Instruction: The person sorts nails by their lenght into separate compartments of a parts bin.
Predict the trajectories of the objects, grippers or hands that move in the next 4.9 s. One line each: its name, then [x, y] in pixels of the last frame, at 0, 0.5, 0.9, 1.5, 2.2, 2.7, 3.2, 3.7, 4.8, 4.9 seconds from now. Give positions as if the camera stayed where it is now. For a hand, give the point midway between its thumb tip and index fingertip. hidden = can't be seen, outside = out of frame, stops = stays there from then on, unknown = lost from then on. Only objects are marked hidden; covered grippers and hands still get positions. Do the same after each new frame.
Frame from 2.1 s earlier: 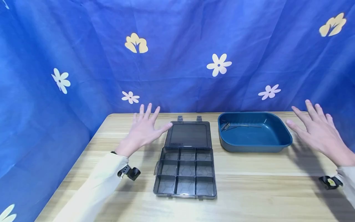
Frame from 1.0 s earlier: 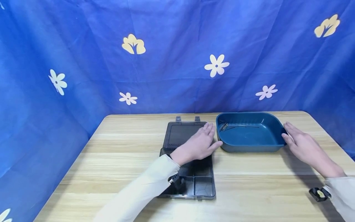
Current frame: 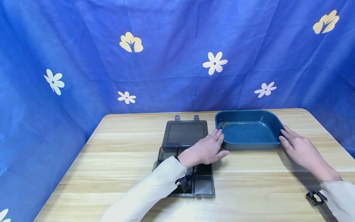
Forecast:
teal plastic tray: [250, 129] [250, 132] [250, 135] [252, 140] [253, 148] [256, 154] [259, 157] [262, 162] stops
left hand: [217, 143] [218, 147] [218, 151] [218, 160] [218, 172] [217, 178] [219, 186] unknown
right hand: [273, 133] [274, 135] [276, 139] [278, 145] [282, 155] [286, 163] [290, 168] [294, 172] [234, 159] [232, 160]

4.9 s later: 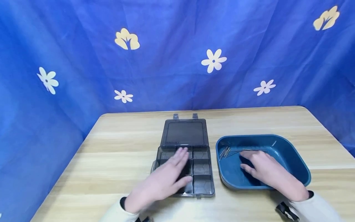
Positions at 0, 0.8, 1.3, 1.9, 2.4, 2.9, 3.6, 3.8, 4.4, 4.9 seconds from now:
long steel nail: hidden [236, 153] [235, 163] [235, 159] [233, 158] [228, 158] [205, 175] [203, 178] [200, 182] [204, 184]
left hand: [181, 165] [161, 153] [165, 154] stops
right hand: [232, 160] [228, 159] [235, 165] [235, 163] [231, 163] [227, 164] [205, 176] [201, 178] [197, 176] [217, 150]

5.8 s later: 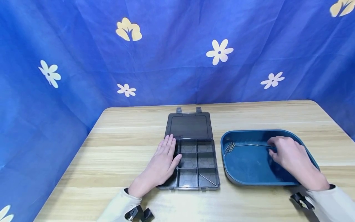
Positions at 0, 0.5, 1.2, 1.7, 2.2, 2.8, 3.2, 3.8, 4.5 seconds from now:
long steel nail: [266, 146] [266, 146] [265, 152] [267, 154] [266, 154] [265, 150] [262, 149] [249, 144] [231, 145]
right hand: [260, 149] [259, 148] [262, 158] [263, 161] [262, 160] [260, 156] [257, 154] [245, 150] [228, 159]

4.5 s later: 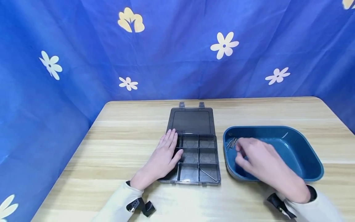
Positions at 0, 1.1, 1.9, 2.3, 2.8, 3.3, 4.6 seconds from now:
long steel nail: [234, 142] [207, 169] [209, 176] stops
right hand: [231, 155] [207, 175] [226, 146] [249, 137] [242, 144] [238, 143] [241, 144]

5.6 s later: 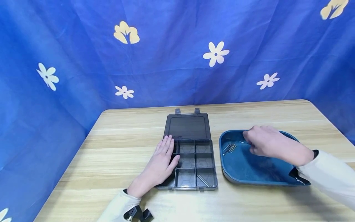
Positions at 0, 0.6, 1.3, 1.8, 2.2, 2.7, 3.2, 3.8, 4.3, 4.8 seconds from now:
long steel nail: [246, 142] [222, 161] [207, 171] [201, 176] [201, 176] [208, 180] stops
right hand: [243, 148] [219, 165] [203, 173] [196, 178] [196, 178] [205, 164] [224, 137] [222, 147] [223, 151] [222, 150]

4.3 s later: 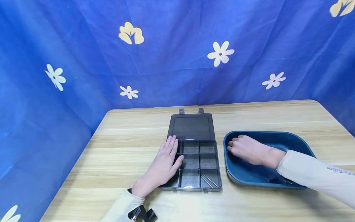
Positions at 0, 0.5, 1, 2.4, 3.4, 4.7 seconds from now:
long steel nail: [231, 150] [231, 150] [235, 153] [225, 161] [208, 177] [210, 179]
right hand: [227, 151] [226, 150] [231, 152] [224, 167] [206, 178] [237, 160]

